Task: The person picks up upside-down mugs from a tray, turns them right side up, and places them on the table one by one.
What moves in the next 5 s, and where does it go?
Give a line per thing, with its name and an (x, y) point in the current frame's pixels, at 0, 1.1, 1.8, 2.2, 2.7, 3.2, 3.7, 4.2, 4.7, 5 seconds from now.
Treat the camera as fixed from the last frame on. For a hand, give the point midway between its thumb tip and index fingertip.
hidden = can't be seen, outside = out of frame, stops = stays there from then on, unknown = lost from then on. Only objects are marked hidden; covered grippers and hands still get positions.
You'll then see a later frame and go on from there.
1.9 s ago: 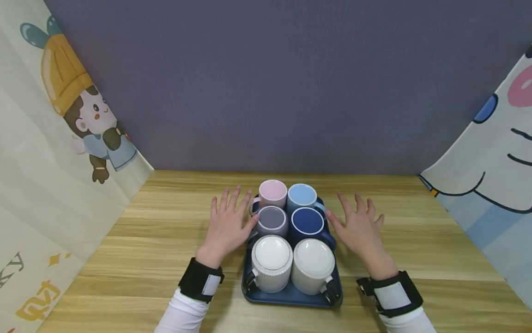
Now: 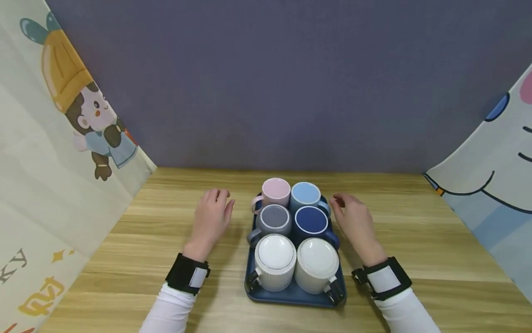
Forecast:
light blue mug: (305, 195) (305, 195) (305, 195) (305, 195) (305, 194) (310, 192) (314, 187) (320, 180) (318, 173) (320, 169)
left hand: (231, 200) (193, 197) (169, 201) (165, 201) (173, 198) (186, 192) (201, 187) (221, 182) (239, 181) (249, 182)
right hand: (337, 200) (328, 204) (326, 205) (325, 206) (326, 206) (331, 201) (339, 191) (346, 182) (347, 175) (349, 173)

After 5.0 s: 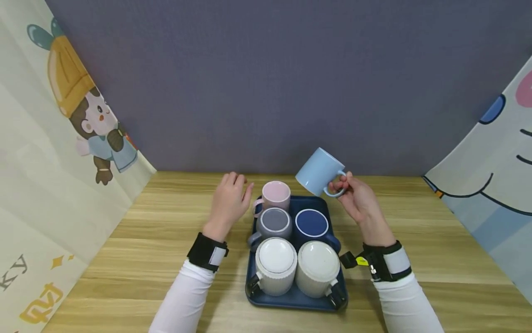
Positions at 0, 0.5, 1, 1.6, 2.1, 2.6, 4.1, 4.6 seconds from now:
light blue mug: (320, 172) (318, 166) (311, 157) (310, 155) (307, 152) (303, 149) (294, 157) (288, 162)
left hand: (250, 185) (267, 182) (286, 178) (305, 184) (311, 173) (303, 167) (290, 169) (288, 168)
right hand: (348, 175) (348, 169) (341, 162) (340, 163) (336, 163) (327, 161) (303, 181) (297, 185)

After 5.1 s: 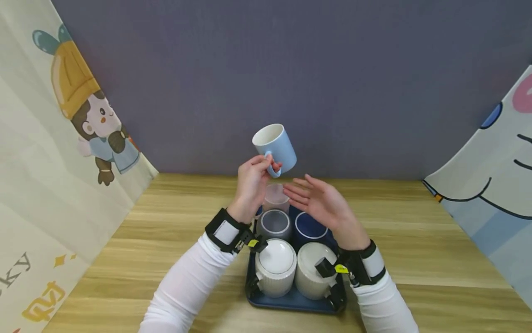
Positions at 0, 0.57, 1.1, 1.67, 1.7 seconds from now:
light blue mug: hidden (253, 152) (237, 157) (226, 162) (226, 162)

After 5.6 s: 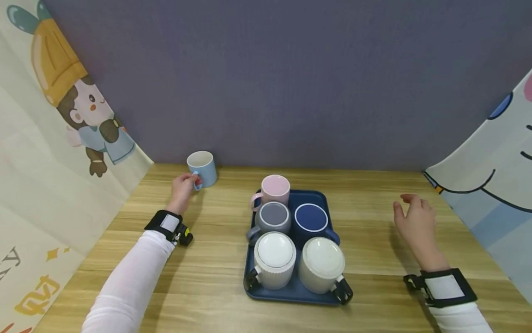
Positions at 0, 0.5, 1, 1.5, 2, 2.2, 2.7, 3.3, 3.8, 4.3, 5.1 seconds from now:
pink mug: (275, 189) (275, 189) (275, 189) (275, 189) (275, 189) (275, 189) (275, 189) (275, 188) (276, 189) (274, 185) (264, 165)
left hand: (197, 177) (198, 166) (222, 168) (245, 176) (257, 186) (260, 190) (263, 196) (264, 199) (265, 199) (262, 192) (253, 173)
right hand: (407, 201) (398, 197) (383, 191) (368, 189) (357, 188) (353, 188) (345, 189) (336, 188) (339, 187) (340, 182) (340, 175)

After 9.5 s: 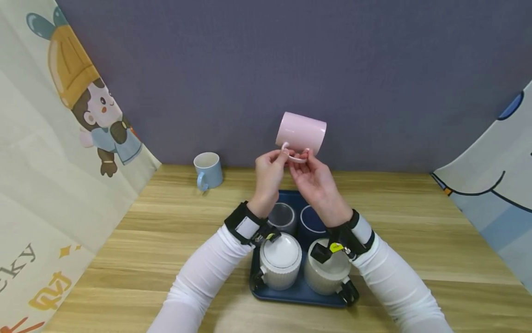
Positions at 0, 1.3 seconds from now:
pink mug: (301, 134) (284, 132)
left hand: (293, 149) (247, 161)
right hand: (311, 149) (293, 136)

